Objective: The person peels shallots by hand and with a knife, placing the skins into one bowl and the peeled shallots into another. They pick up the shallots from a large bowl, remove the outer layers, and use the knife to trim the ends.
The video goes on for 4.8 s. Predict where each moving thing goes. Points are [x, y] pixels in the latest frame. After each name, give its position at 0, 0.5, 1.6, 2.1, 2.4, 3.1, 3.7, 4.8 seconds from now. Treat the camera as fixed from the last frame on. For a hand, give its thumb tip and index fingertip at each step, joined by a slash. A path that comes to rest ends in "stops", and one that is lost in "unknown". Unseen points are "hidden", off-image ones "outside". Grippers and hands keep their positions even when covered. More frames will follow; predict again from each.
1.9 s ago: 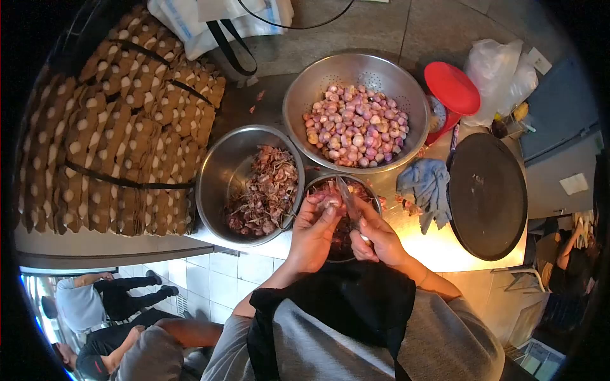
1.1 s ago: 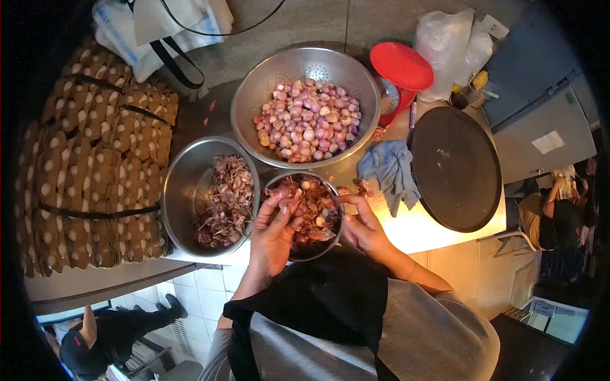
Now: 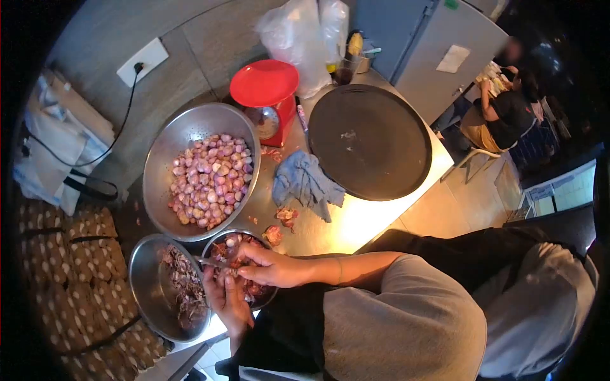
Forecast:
small kitchen knife: [221, 264] [227, 256] [213, 294] [230, 282] [229, 252] [228, 284] [237, 275] [241, 264]
purple shallot: [223, 272] [223, 276] [210, 329] [219, 311] [218, 278] [214, 288] stops
left hand: [227, 279]/[215, 264] [230, 286]/[215, 272] [221, 332]/[210, 326] [227, 315]/[214, 304] [222, 289]/[215, 275] [220, 287]/[209, 277] [224, 287]/[208, 276] [223, 292]/[210, 285]
right hand: [242, 272]/[236, 268] [235, 260]/[235, 258] [229, 305]/[218, 293] [244, 290]/[229, 277] [244, 263]/[229, 248] [247, 290]/[224, 269] [249, 280]/[236, 269] [257, 272]/[239, 247]

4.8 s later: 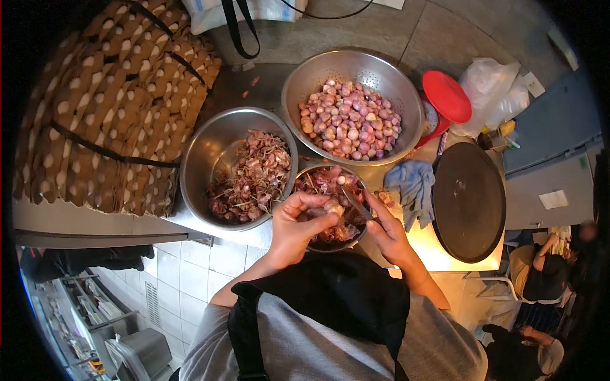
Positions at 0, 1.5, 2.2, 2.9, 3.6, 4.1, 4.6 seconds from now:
small kitchen knife: [358, 206] [342, 210] [364, 200] [359, 200] [358, 198] [357, 203] [361, 198]
purple shallot: [332, 208] [326, 206] [342, 204] [339, 199] [343, 205] [333, 200] [342, 198]
left hand: [332, 216]/[325, 200] [331, 206]/[337, 190] [331, 204]/[340, 191] [330, 201]/[336, 190] [344, 205]/[343, 196] [336, 202]/[335, 191] [338, 201]/[333, 189]
right hand: [368, 223]/[369, 192] [353, 226]/[352, 194] [364, 210]/[361, 187] [367, 210]/[355, 195] [367, 212]/[354, 195] [363, 218]/[355, 193] [365, 209]/[358, 188]

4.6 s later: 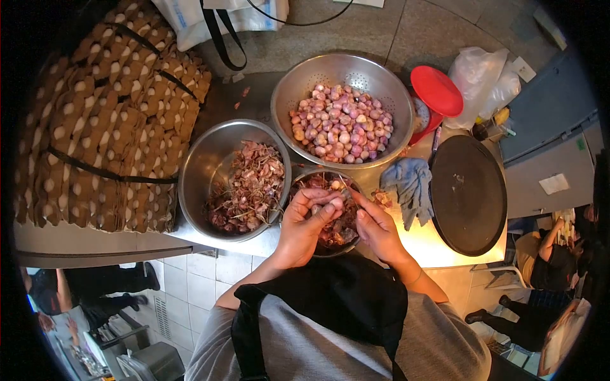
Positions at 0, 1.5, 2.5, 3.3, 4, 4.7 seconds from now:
small kitchen knife: [355, 202] [338, 211] [362, 192] [342, 213] [351, 208] [350, 207]
purple shallot: [335, 203] [321, 211] [339, 200] [327, 210] [338, 209] [333, 198]
right hand: [359, 212]/[351, 192] [350, 227]/[344, 200] [371, 209]/[353, 194] [352, 231]/[353, 196] [363, 227]/[354, 202] [364, 219]/[346, 204]

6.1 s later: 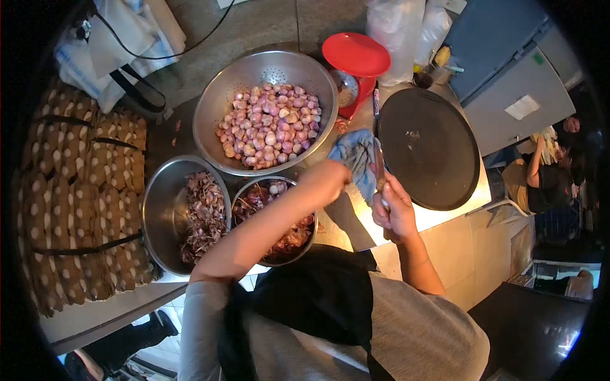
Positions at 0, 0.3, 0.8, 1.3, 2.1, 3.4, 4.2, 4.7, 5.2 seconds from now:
small kitchen knife: [378, 170] [377, 175] [296, 227] [274, 233] [269, 226] [253, 236] [260, 237] [259, 226] [261, 224]
small pink shallot: hidden hidden [270, 220] [260, 247] [233, 242] [239, 233] [239, 233] [244, 230] [238, 226]
left hand: [343, 185]/[345, 182] [340, 200]/[344, 195] [261, 225]/[263, 210] [256, 254]/[257, 241] [230, 249]/[235, 235] [235, 238]/[237, 223] [243, 243]/[234, 233] [240, 239]/[241, 224] [234, 235]/[234, 216]
right hand: [388, 184]/[373, 169] [382, 193]/[370, 177] [306, 243]/[292, 215] [278, 249]/[269, 221] [278, 243]/[270, 225] [264, 262]/[255, 224] [268, 253]/[259, 227] [274, 237]/[255, 222] [272, 243]/[261, 218]

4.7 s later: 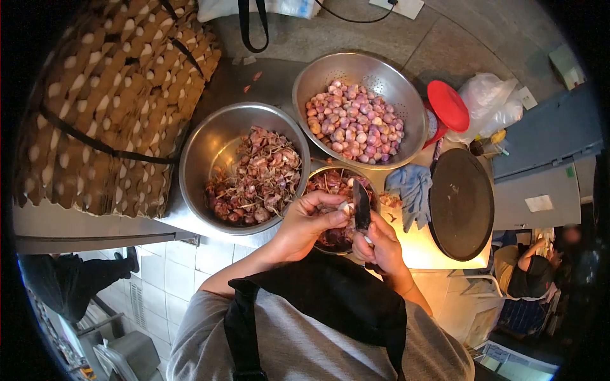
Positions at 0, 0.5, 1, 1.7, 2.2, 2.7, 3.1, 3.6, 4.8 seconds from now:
small kitchen knife: [361, 210] [359, 209] [357, 206] [350, 210] [356, 209] [364, 204] [342, 212] [366, 206] [365, 200]
small pink shallot: [346, 208] [344, 202] [346, 203] [342, 206] [345, 205] [348, 201] [332, 206] [347, 203] [346, 201]
left hand: [340, 215]/[342, 201] [336, 208]/[341, 191] [337, 208]/[343, 194] [340, 210]/[342, 196] [342, 211]/[342, 200] [343, 208]/[349, 200] [342, 216]/[333, 186] [344, 211]/[337, 188] [338, 202]/[347, 192]
right hand: [376, 225]/[355, 205] [367, 230]/[357, 204] [362, 224]/[359, 201] [358, 227]/[358, 199] [360, 227]/[360, 203] [369, 224]/[363, 201] [353, 230]/[359, 199] [367, 220]/[365, 201] [375, 216]/[362, 196]

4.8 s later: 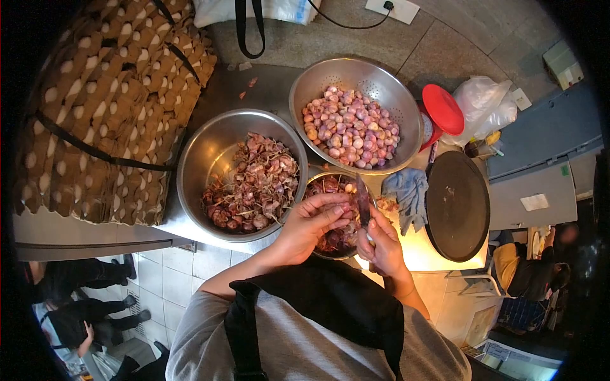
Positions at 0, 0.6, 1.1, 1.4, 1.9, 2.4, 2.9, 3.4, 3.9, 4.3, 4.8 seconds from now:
left hand: [337, 208]/[345, 198] [334, 208]/[343, 193] [336, 205]/[332, 189] [349, 152]/[348, 132] [247, 181]/[248, 165] [260, 179]/[248, 174] [261, 184]/[258, 179] [242, 131]/[257, 146] [235, 155]/[238, 146] [238, 166]/[241, 150] [269, 173]/[283, 172]
right hand: [374, 221]/[360, 202] [364, 226]/[358, 202] [364, 226]/[363, 202] [372, 222]/[370, 199] [367, 223]/[365, 201] [368, 227]/[365, 205] [367, 225]/[364, 203] [372, 223]/[370, 201] [367, 221]/[365, 199] [367, 226]/[364, 205] [359, 227]/[354, 202]

